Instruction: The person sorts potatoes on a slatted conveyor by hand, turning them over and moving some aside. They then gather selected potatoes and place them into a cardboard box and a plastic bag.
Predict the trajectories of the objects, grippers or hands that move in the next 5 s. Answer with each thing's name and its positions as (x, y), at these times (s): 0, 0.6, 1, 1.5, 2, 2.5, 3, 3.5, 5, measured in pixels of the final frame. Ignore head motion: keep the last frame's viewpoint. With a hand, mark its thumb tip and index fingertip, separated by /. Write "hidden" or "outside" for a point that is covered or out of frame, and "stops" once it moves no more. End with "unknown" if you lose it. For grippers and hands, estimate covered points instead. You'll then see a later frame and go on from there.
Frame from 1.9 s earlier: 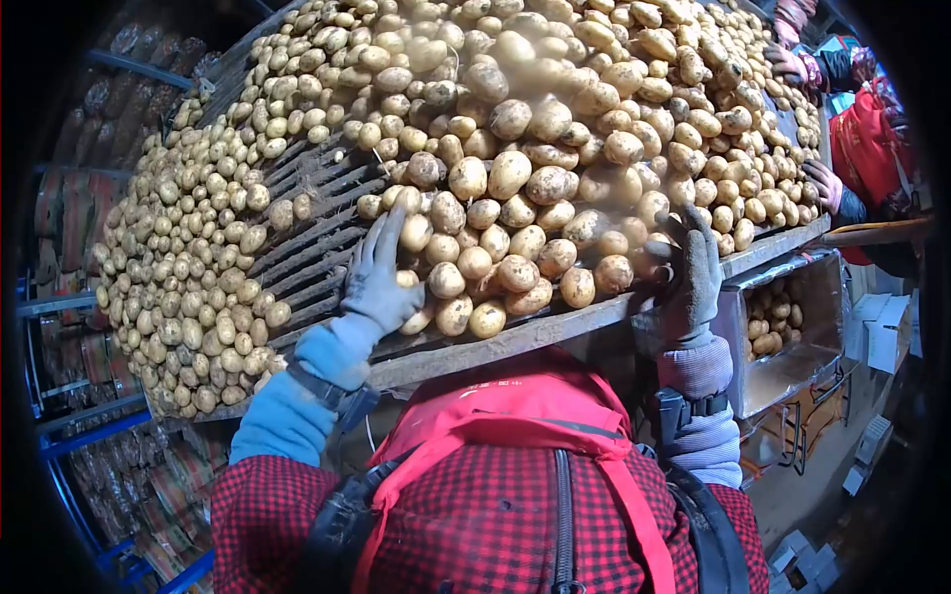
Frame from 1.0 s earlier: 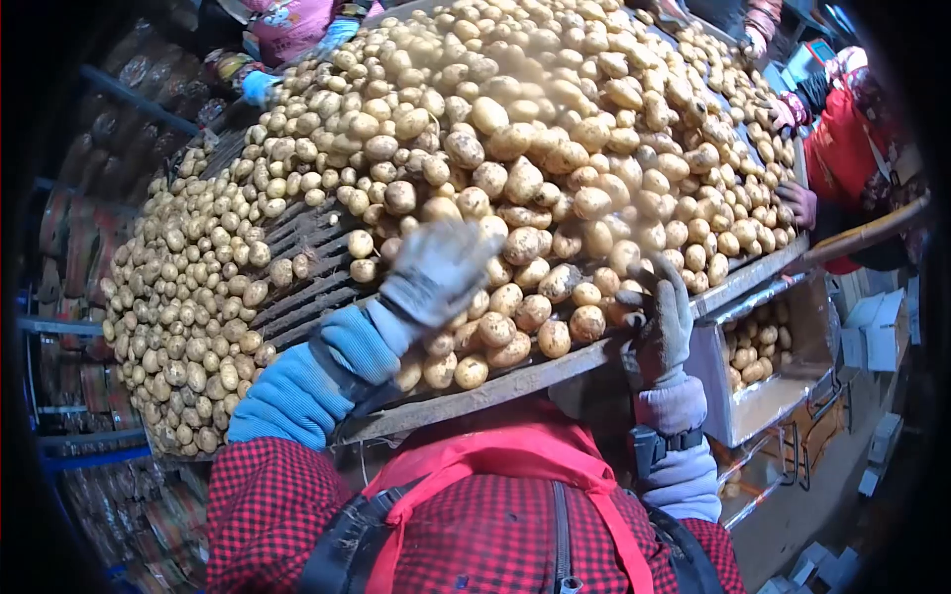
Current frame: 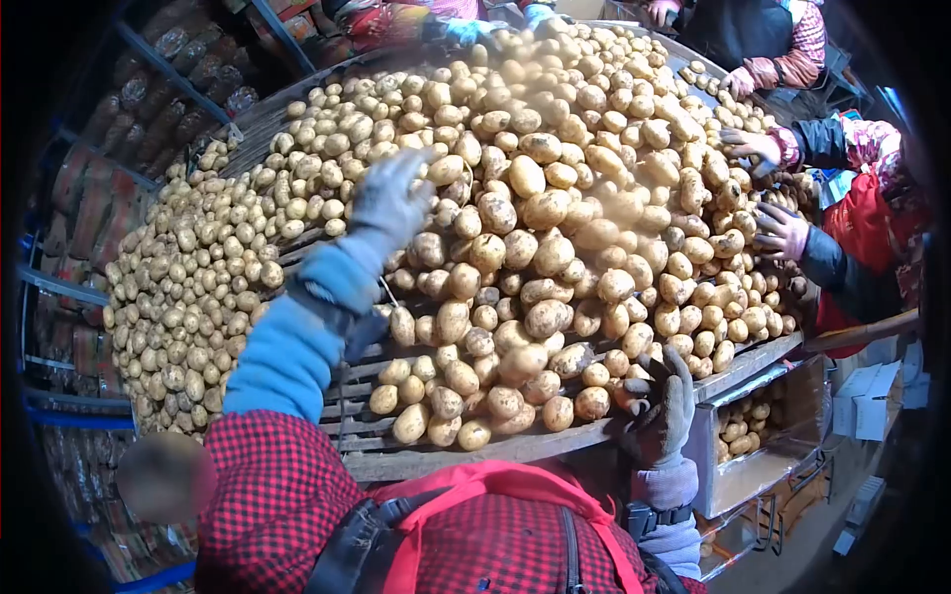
heap of large potatoes: (513, 334) (513, 334) (495, 329) (487, 347) (525, 347) (545, 331) (498, 340) (485, 329) (429, 287)
left hand: (431, 188)/(432, 152) (397, 185)/(396, 167) (417, 270)/(409, 213) (387, 437)/(383, 361) (489, 316)/(441, 239) (571, 233)/(570, 151) (327, 305)/(303, 258) (434, 355)/(426, 288) (284, 295)/(268, 269)
right hand: (680, 375)/(667, 350) (682, 373)/(669, 348) (681, 374)/(668, 348) (674, 371)/(665, 346) (677, 377)/(669, 349) (677, 375)/(674, 347) (615, 371)/(625, 335) (397, 327)/(405, 291) (380, 259)/(371, 257)

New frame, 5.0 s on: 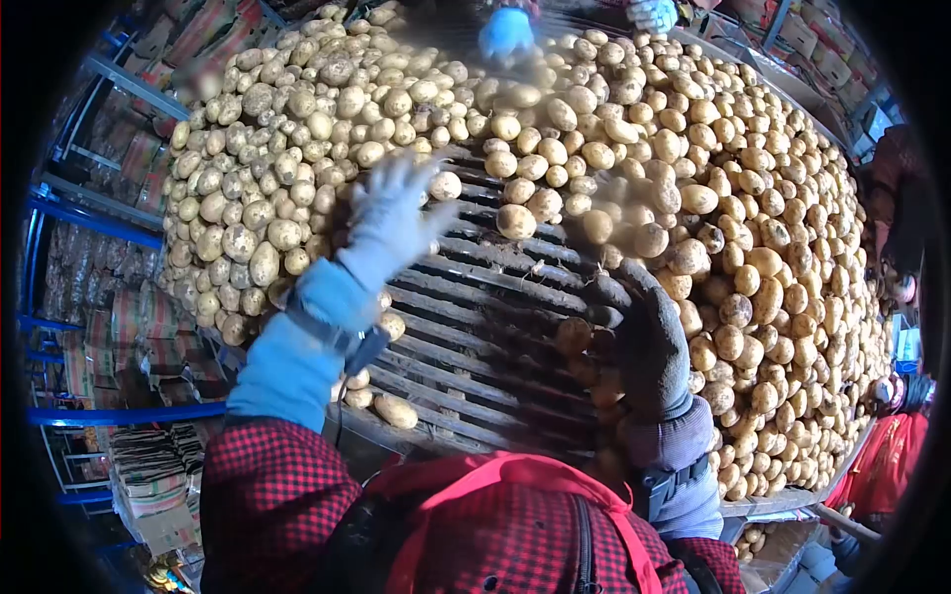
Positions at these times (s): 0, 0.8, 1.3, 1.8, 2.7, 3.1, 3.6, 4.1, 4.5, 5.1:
left hand: (466, 225)/(453, 179) (466, 191)/(468, 180) (560, 237)/(560, 209) (551, 405)/(557, 394) (506, 260)/(494, 214) (430, 233)/(415, 212) (403, 229)/(394, 214) (525, 235)/(504, 212) (544, 246)/(539, 228) (579, 266)/(575, 205)
right hand: (656, 282)/(625, 260) (652, 284)/(619, 265) (656, 285)/(614, 272) (646, 297)/(627, 265) (643, 295)/(619, 261) (663, 291)/(628, 262) (643, 305)/(631, 268) (660, 291)/(628, 267) (674, 291)/(638, 263) (672, 321)/(662, 269)

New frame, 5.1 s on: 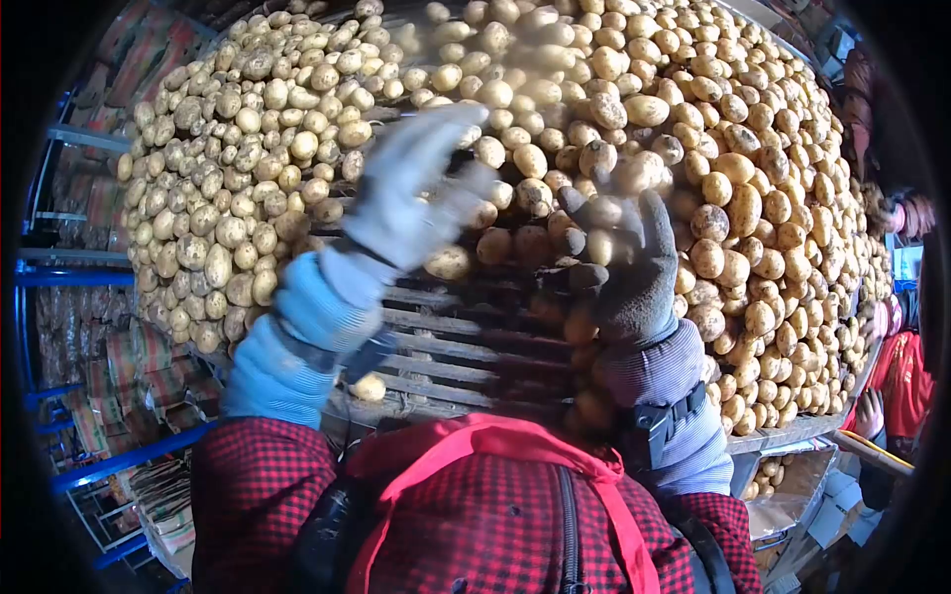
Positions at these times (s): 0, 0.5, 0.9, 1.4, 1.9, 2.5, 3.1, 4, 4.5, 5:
handful of small potatoes: hidden hidden hidden (685, 258) (576, 282) (586, 274) (591, 272) (593, 272) (603, 267) (606, 263)
heap of large potatoes: (617, 252) (617, 252) (617, 252) (617, 252) (617, 252) (617, 252) (617, 252) (477, 264) (492, 258) (487, 282)
left hand: (496, 186)/(482, 124) (425, 222)/(434, 206) (638, 178)/(643, 131) (621, 202)/(631, 197) (397, 165)/(373, 109) (368, 155)/(342, 130) (398, 322)/(393, 274) (349, 231)/(321, 200) (509, 378)/(532, 328) (383, 313)/(360, 267)
right hand: (624, 233)/(605, 178) (600, 205)/(535, 205) (689, 205)/(648, 167) (654, 228)/(711, 174) (535, 230)/(541, 173) (586, 204)/(562, 164) (592, 203)/(566, 166) (601, 196)/(568, 168) (590, 211)/(582, 166) (614, 200)/(586, 161)

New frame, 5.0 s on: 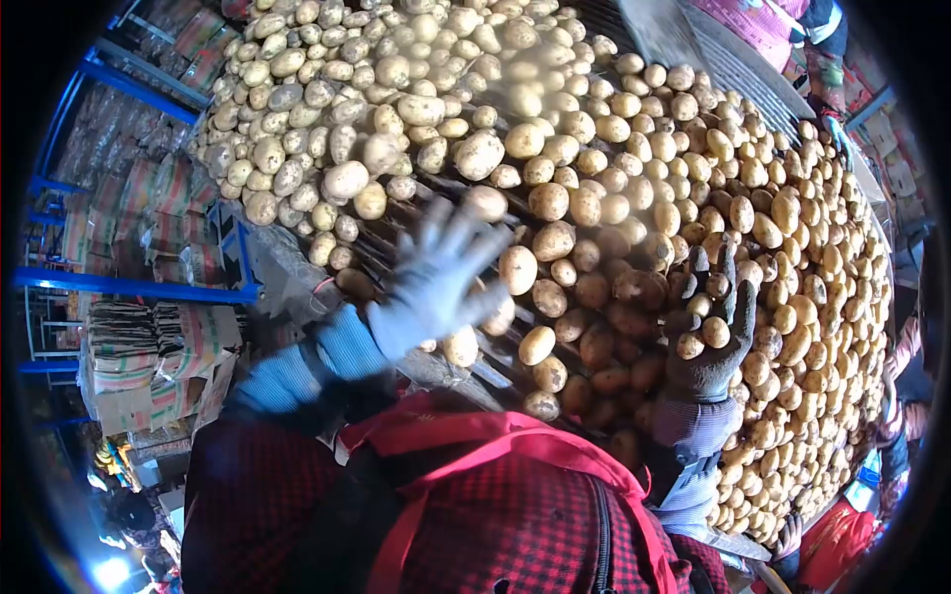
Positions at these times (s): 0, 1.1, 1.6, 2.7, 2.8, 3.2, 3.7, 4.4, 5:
small yellow potato: hidden hidden hidden (357, 223) (391, 240) (289, 231) (304, 225) hidden hidden
heap of large potatoes: (572, 297) (527, 284) stops
left hand: (497, 281)/(496, 226) (409, 178)/(409, 143) (424, 117)/(412, 91) (370, 231)/(352, 213) (405, 250)/(388, 227) (319, 230)/(308, 207) (320, 227)/(321, 205) (348, 255)/(336, 247) (381, 282)/(366, 267)
right hand: (737, 294)/(727, 252) (738, 354)/(727, 316) (727, 291)/(723, 255) (706, 291)/(716, 254) (705, 291)/(716, 254) (713, 291)/(729, 258) (726, 287)/(730, 254) (719, 295)/(723, 264) (707, 290)/(723, 251)

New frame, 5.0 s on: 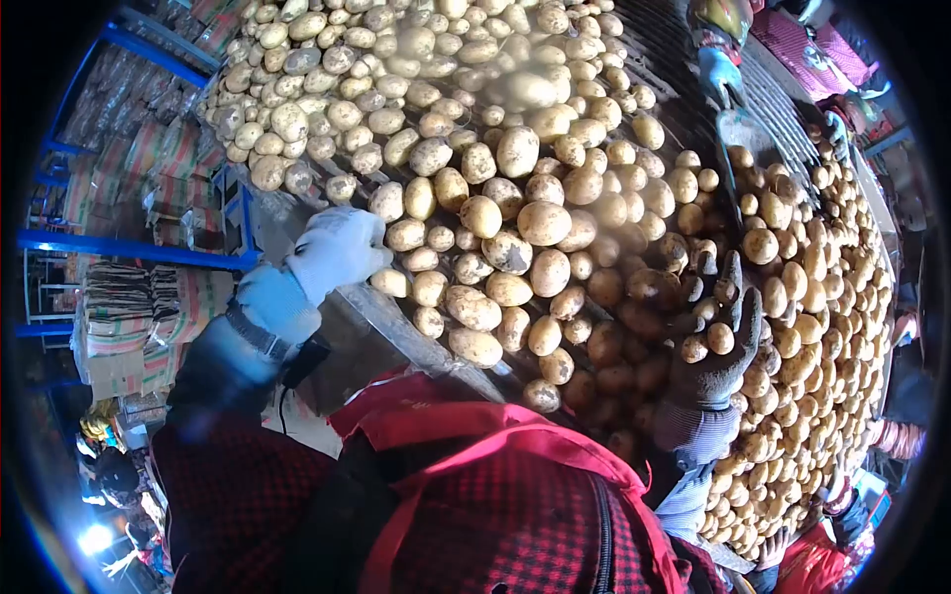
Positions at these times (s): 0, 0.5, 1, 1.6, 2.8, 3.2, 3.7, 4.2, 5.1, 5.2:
handful of small potatoes: (709, 342) (709, 342) (710, 343) (680, 354) (711, 491) (697, 546) outside outside hidden hidden
left hand: (387, 257)/(373, 241) (411, 279)/(443, 255) (417, 263)/(434, 240) (691, 333)/(734, 301) (701, 383)/(723, 359) (702, 439)/(725, 417) (647, 556)/(655, 537) (625, 581)/(630, 571) outside outside
right hand: (722, 297)/(742, 260) (703, 308)/(732, 259) (726, 305)/(740, 267) (684, 325)/(714, 276) (749, 503)/(758, 452) (723, 566)/(742, 528) outside outside outside outside

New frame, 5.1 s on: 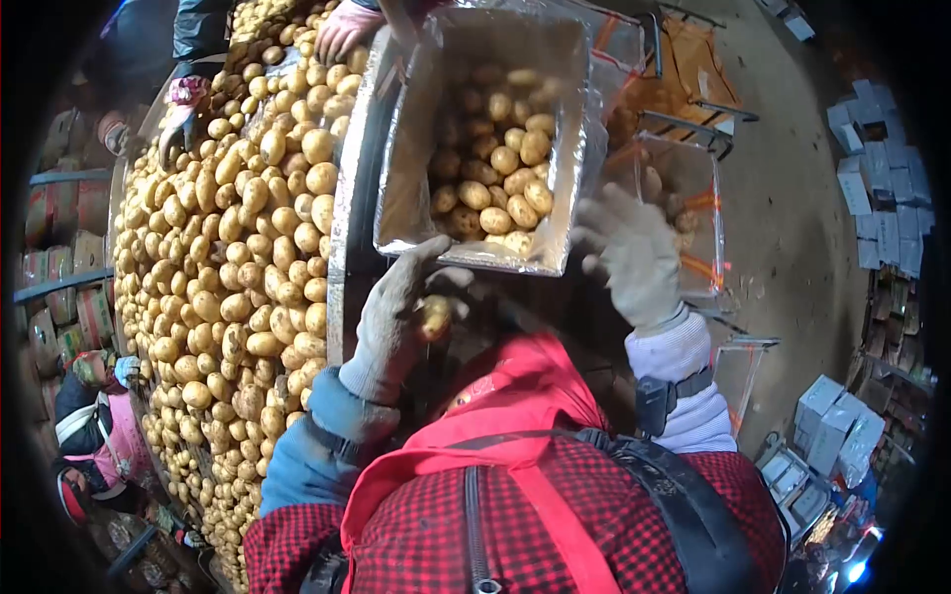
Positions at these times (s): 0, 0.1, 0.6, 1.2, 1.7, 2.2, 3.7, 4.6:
small blemished potato: (434, 316) (469, 308) (562, 385) (661, 341) (740, 401) hidden hidden hidden
heap of large potatoes: (253, 371) (253, 371) (253, 371) (253, 371) (253, 371) (253, 371) (243, 392) (195, 246)
left hand: (439, 290)/(444, 250) (467, 279)/(477, 244) (512, 421)/(532, 365) (382, 422)/(377, 389) (386, 414)/(390, 383) (390, 413)/(396, 385) (292, 451)/(257, 424) (206, 288)/(167, 245)
right hand: (652, 207)/(603, 190) (636, 247)/(582, 231) (580, 371)/(556, 352) (676, 320)/(659, 315) (747, 413)/(738, 401) (629, 406)/(619, 398) (304, 445)/(251, 426) (223, 270)/(171, 244)

